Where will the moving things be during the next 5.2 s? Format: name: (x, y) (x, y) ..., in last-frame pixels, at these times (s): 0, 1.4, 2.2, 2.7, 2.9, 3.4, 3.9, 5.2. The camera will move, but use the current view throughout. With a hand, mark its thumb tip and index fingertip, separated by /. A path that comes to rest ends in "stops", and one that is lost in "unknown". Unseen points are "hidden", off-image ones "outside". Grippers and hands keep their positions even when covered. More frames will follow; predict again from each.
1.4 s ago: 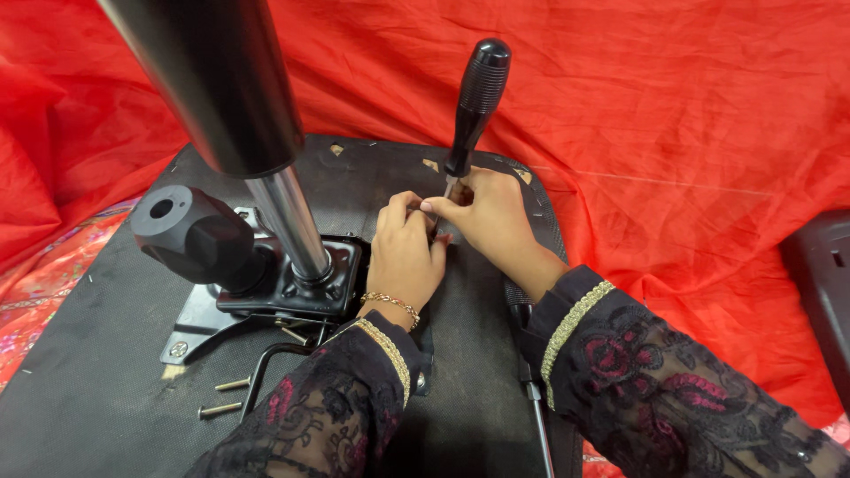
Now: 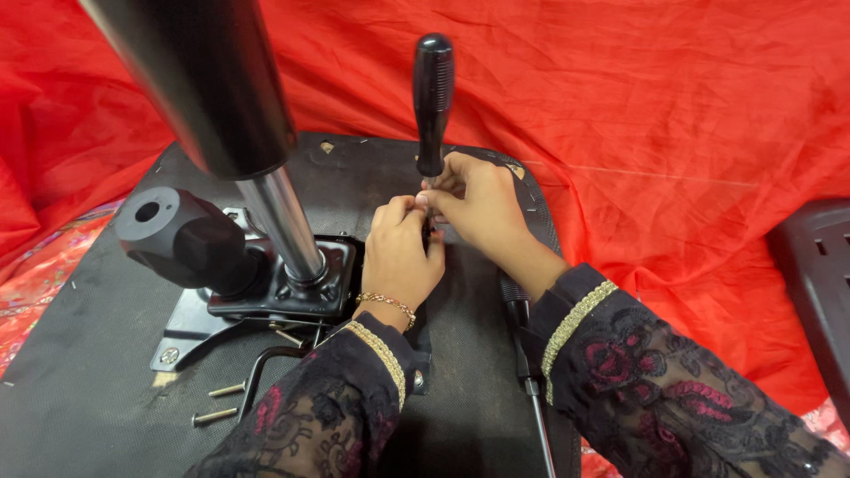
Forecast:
black-handled screwdriver: (430, 149) (444, 151) (437, 141) (426, 142) (428, 141) (437, 140) (441, 141) (459, 141)
left hand: (436, 232)/(426, 213) (428, 222)/(425, 221) (425, 218)/(426, 215) (431, 223)/(420, 217) (429, 221)/(422, 218) (429, 225)/(424, 219) stops
right hand: (424, 196)/(432, 188) (428, 198)/(424, 190) (429, 187)/(421, 164) (425, 189)/(425, 181) (422, 193)/(427, 182) (427, 175)/(428, 153) (417, 178)/(427, 124) (434, 153)/(431, 136)

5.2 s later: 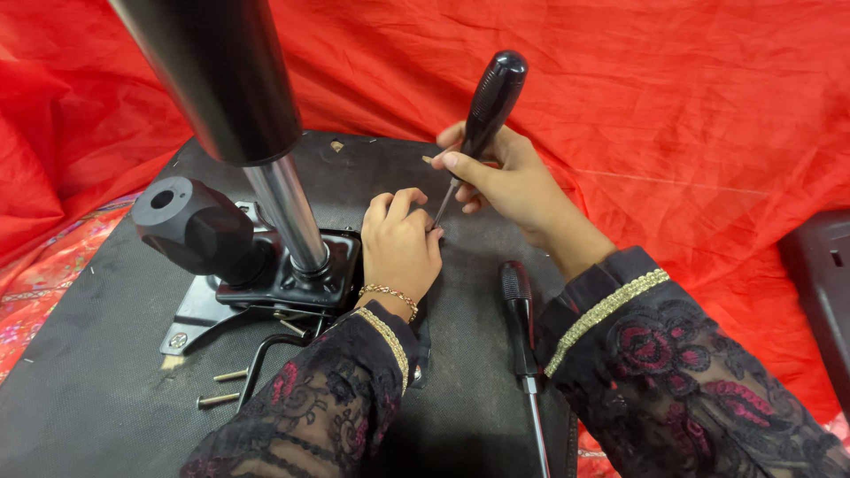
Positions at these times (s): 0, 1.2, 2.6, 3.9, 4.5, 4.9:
black-handled screwdriver: (471, 146) (468, 145) (580, 200) (604, 270) (596, 280) (601, 279)
left hand: (439, 232)/(431, 229) (442, 234)/(433, 230) (388, 280)/(394, 246) (385, 388)/(377, 365) (389, 380)/(388, 368) (393, 377)/(392, 345)
right hand: (448, 156)/(445, 140) (436, 167)/(466, 147) (554, 197)/(544, 196) (578, 263)/(565, 266) (575, 270)/(557, 275) (583, 266)/(567, 268)

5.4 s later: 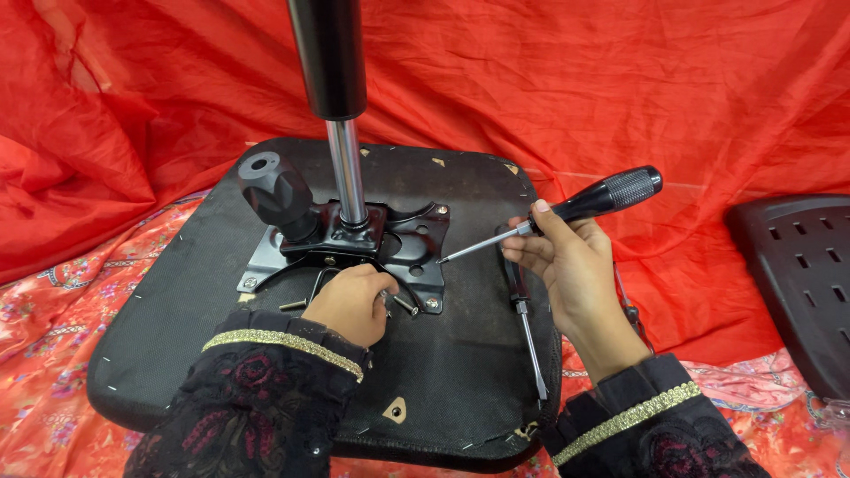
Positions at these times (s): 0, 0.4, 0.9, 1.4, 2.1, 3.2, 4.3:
black-handled screwdriver: (560, 214) (560, 213) (532, 206) (458, 185) (333, 172) (283, 159) (326, 121)
short silver screw: hidden (380, 316) (380, 313) (389, 282) (282, 258) (259, 264) (340, 199)
left hand: (380, 295)/(390, 291) (372, 322)/(388, 301) (391, 327)/(385, 308) (393, 290)/(385, 279) (279, 262)/(290, 248) (255, 267)/(265, 248) (342, 203)/(339, 196)
right hand: (545, 202)/(538, 213) (544, 201)/(538, 212) (512, 199)/(508, 205) (441, 183)/(433, 179) (324, 157)/(317, 165) (263, 152)/(274, 158) (308, 125)/(320, 125)

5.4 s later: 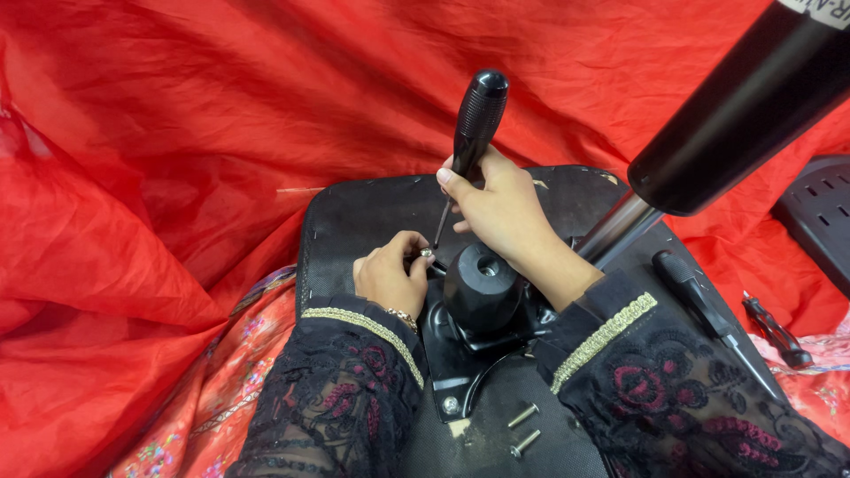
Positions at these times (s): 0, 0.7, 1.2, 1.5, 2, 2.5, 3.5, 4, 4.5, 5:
black-handled screwdriver: (461, 165) (464, 168) (464, 167) (461, 167) (457, 167) (452, 167) (419, 161) (436, 157) (420, 158) (431, 155)
short silver screw: (426, 254) (423, 254) (402, 243) (421, 258) stops
left hand: (430, 254)/(424, 248) (417, 258)/(418, 243) (401, 244)/(398, 233) (420, 263)/(421, 252) (425, 266)/(422, 254) (431, 261)/(422, 249) (429, 263)/(429, 251) (426, 261)/(426, 249) (430, 262)/(426, 252) (433, 258)/(423, 250)
right hand: (442, 174)/(447, 173) (445, 173)/(448, 176) (442, 174)/(446, 176) (441, 174)/(445, 179) (439, 174)/(443, 176) (433, 179)/(438, 178) (403, 178)/(400, 164) (396, 162)/(419, 167) (395, 187)/(411, 170) (411, 172)/(417, 170)

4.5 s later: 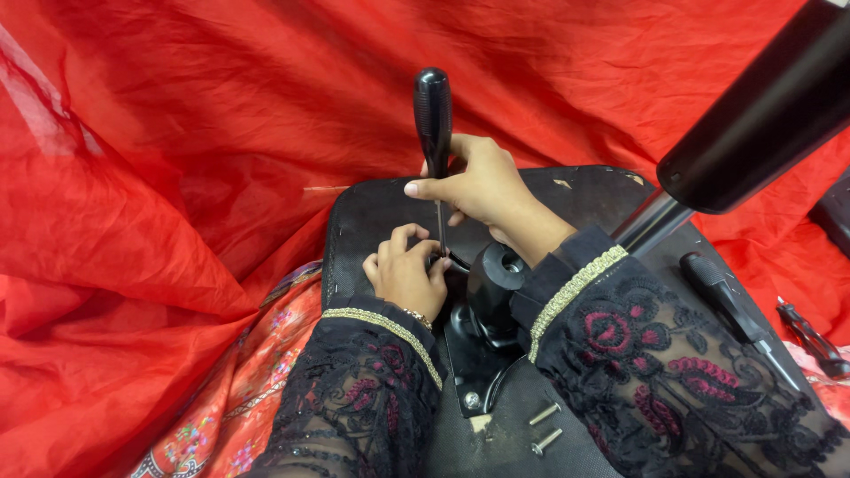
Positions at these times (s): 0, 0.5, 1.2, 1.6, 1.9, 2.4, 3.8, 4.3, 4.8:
black-handled screwdriver: (437, 162) (448, 158) (444, 161) (442, 160) (452, 160) stops
right hand: (412, 190)/(428, 174) (429, 176)/(434, 173) (420, 179)/(432, 157) (427, 170)/(432, 168) (423, 167)/(441, 166) (423, 172)/(444, 172) (437, 159)/(446, 167) (437, 160)/(444, 171) (436, 168)/(447, 163)

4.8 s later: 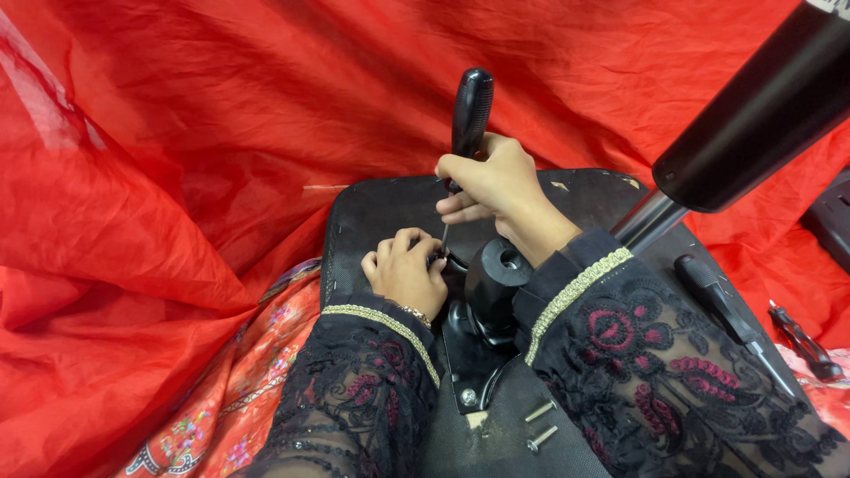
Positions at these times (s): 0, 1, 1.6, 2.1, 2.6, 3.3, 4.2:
black-handled screwdriver: (461, 161) (461, 159) (457, 163) (456, 170) (432, 171) (438, 182) (446, 176)
short silver screw: (441, 254) (441, 252) (437, 263) (441, 268) (441, 270) (435, 274) hidden
left hand: (440, 262)/(440, 250) (437, 261)/(441, 250) (443, 167)/(409, 131) (489, 159)/(444, 135) (468, 152)/(418, 134) (483, 165)/(441, 141) (490, 157)/(459, 141)
right hand: (441, 168)/(451, 163) (432, 171)/(446, 171) (424, 168)/(449, 170) (446, 173)/(442, 168) (453, 191)/(440, 172) (438, 200)/(422, 179) (434, 186)/(419, 155)

